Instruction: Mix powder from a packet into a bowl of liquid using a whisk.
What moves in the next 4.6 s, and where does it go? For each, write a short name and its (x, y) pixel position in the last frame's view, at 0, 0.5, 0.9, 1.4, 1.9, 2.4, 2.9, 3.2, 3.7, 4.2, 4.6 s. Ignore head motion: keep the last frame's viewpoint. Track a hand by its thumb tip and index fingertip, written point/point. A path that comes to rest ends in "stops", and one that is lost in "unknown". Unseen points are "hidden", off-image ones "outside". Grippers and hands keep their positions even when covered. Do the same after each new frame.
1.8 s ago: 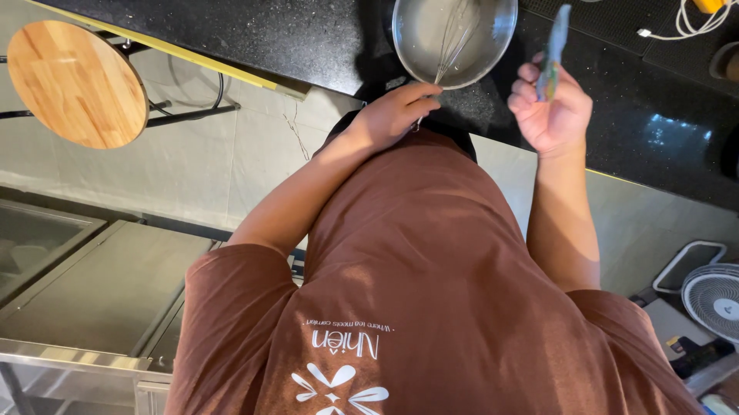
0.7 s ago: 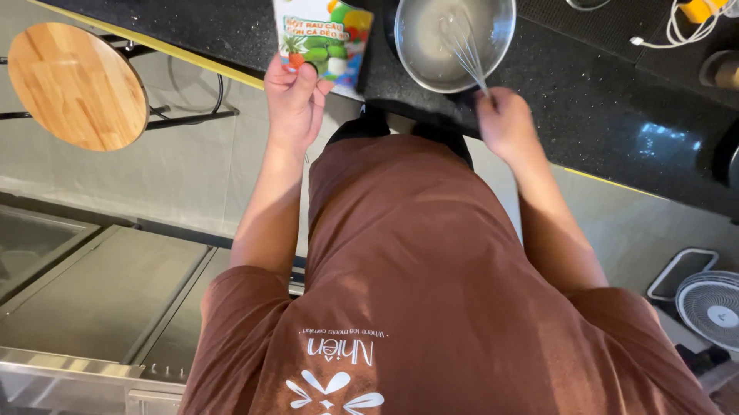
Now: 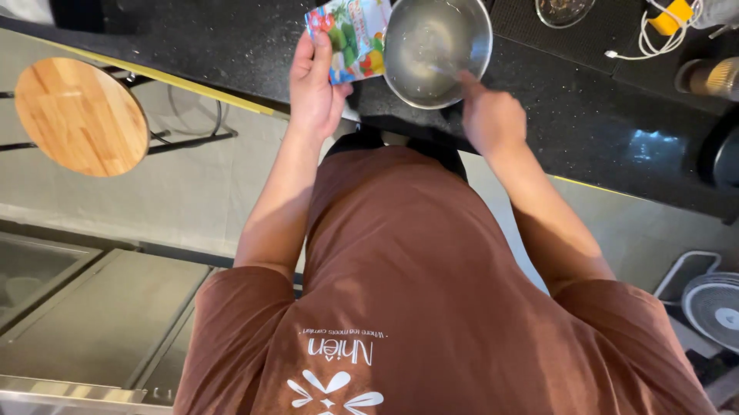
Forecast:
colorful powder packet: (350, 38) (375, 9) (384, 2) (385, 2) (390, 2) (388, 1) outside (394, 2) outside outside outside
metal wire whisk: (453, 71) (461, 85) (463, 81) (463, 81) (459, 81) (456, 81) (442, 82) (442, 72) (438, 82) (434, 77) (450, 77)
left hand: (318, 36)/(329, 21) (352, 11)/outside outside (380, 2)/outside outside outside (387, 2)/outside (388, 5)/outside (386, 8)/outside (385, 8)/outside (376, 1)/outside

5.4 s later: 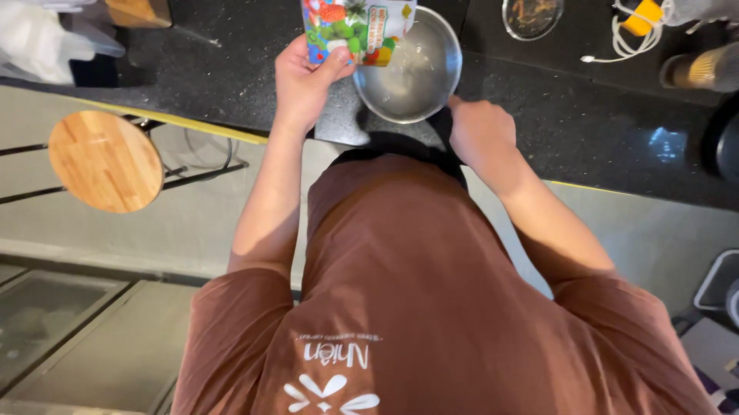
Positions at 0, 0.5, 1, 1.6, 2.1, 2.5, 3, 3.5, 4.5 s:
colorful powder packet: (357, 31) (360, 31) (380, 32) (367, 19) (347, 22) (349, 23) (347, 39) (344, 48) (327, 55)
metal wire whisk: (436, 98) (443, 80) (438, 91) (440, 97) (440, 85) (431, 83) (427, 95) (425, 103) (411, 98)
left hand: (346, 47)/(343, 32) (347, 50)/(346, 37) (364, 49)/(363, 37) (355, 33)/(353, 18) (338, 42)/(338, 30) (339, 50)/(339, 39) (337, 61)/(337, 49) (339, 73)/(335, 59) (326, 76)/(326, 63)
right hand: (463, 117)/(449, 95) (466, 111)/(449, 89) (457, 109)/(445, 92) (463, 116)/(449, 98) (455, 110)/(444, 93) (459, 103)/(443, 85) (457, 117)/(440, 95) (435, 133)/(438, 130) (417, 127)/(411, 129)

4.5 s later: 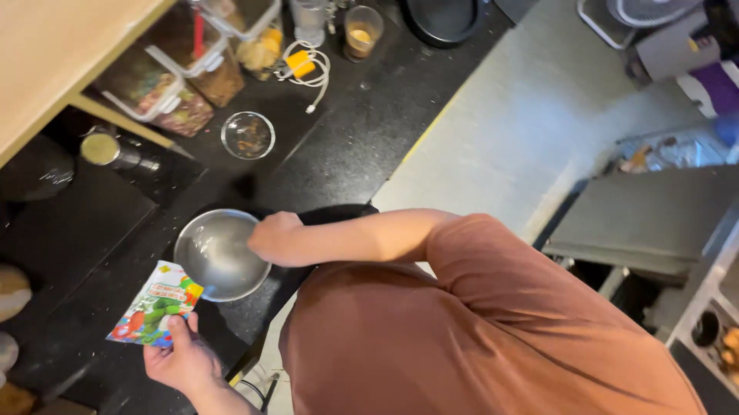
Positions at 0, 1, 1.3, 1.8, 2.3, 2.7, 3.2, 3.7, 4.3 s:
colorful powder packet: (157, 308) (148, 282) (141, 293) (138, 286) (158, 260) (140, 273) (147, 277) (153, 271) (144, 294)
metal wire whisk: (240, 244) (229, 227) (230, 223) (238, 238) (228, 234) (224, 223) (210, 228) (237, 228) (227, 225)
left hand: (173, 316)/(164, 311) (161, 295)/(154, 289) (154, 304)/(148, 299) (151, 294)/(142, 288) (162, 279)/(156, 274) (154, 290)/(147, 284) (156, 289)/(153, 285) (161, 286)/(156, 280) (157, 307)/(150, 302)
right hand: (266, 251)/(267, 254) (260, 222)/(246, 221) (258, 219)/(247, 217) (262, 229)/(250, 227) (251, 228)/(239, 227) (254, 218)/(239, 219) (239, 217)/(226, 217) (265, 223)/(253, 221) (258, 220)/(235, 221)

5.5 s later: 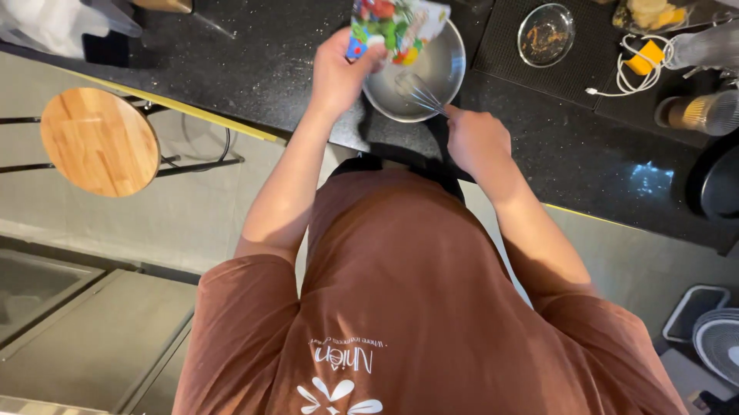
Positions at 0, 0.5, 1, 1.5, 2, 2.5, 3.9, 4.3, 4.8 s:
colorful powder packet: (395, 29) (377, 27) (358, 40) (360, 45) (364, 40) (366, 29) (339, 42) (368, 47) (355, 24)
metal wire whisk: (432, 101) (434, 86) (427, 84) (432, 102) (439, 94) (427, 92) (426, 94) (426, 109) (433, 77)
left hand: (379, 46)/(378, 38) (366, 40)/(364, 30) (351, 62)/(352, 55) (350, 65)/(349, 57) (350, 56)/(348, 47) (358, 52)/(357, 46) (330, 65)/(329, 55) (348, 58)/(347, 49) (346, 47)/(345, 38)
right hand: (454, 124)/(447, 110) (451, 109)/(442, 94) (453, 113)/(438, 98) (455, 124)/(442, 110) (457, 114)/(445, 100) (445, 112)/(434, 99) (453, 108)/(439, 98) (446, 121)/(438, 112) (448, 107)/(437, 91)

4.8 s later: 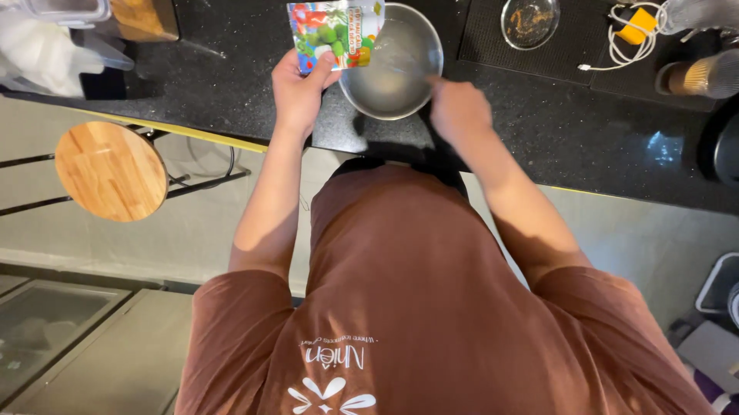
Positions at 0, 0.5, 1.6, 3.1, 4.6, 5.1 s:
colorful powder packet: (336, 35) (323, 62) (319, 54) (355, 28) (387, 27) (389, 15)
metal wire whisk: (419, 76) (413, 76) (392, 57) (408, 79) (401, 114) (404, 115)
left hand: (329, 57)/(328, 49) (322, 85)/(323, 77) (319, 80)/(320, 69) (342, 43)/(347, 36) (370, 37)/outside (372, 24)/outside
right hand: (437, 103)/(425, 90) (446, 103)/(431, 89) (417, 87)/(416, 84) (423, 82)/(428, 101) (410, 134)/(411, 139) (416, 140)/(417, 135)

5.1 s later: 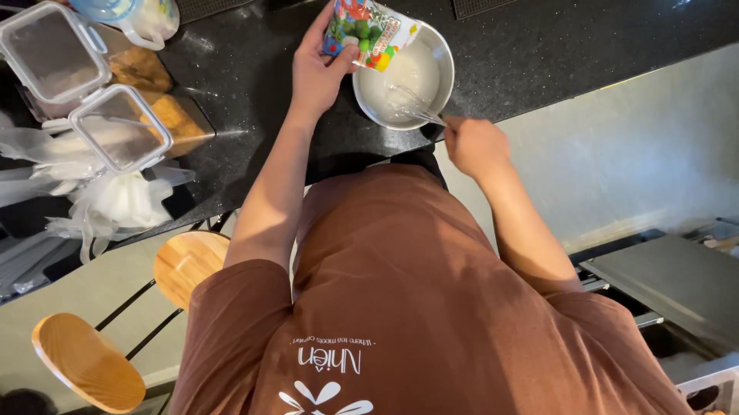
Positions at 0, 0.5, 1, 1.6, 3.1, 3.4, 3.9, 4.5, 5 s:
colorful powder packet: (368, 32) (353, 33) (336, 35) (345, 37) (373, 26) (373, 25) (382, 30) (378, 30) (330, 34)
metal wire whisk: (425, 113) (431, 88) (430, 104) (430, 104) (436, 87) (432, 82) (416, 91) (411, 102) (427, 96)
left hand: (356, 49)/(334, 2) (339, 53)/(312, 18) (323, 57)/(292, 18) (331, 56)/(302, 17) (355, 41)/(341, 6) (355, 38)/(341, 4) (362, 46)/(349, 8) (358, 46)/(345, 11) (313, 56)/(298, 30)
right hand: (447, 132)/(446, 126) (449, 110)/(437, 94) (458, 131)/(437, 108) (458, 129)/(436, 107) (456, 109)/(446, 92) (451, 109)/(441, 92) (432, 110)/(420, 95) (429, 125)/(420, 109) (454, 122)/(436, 97)

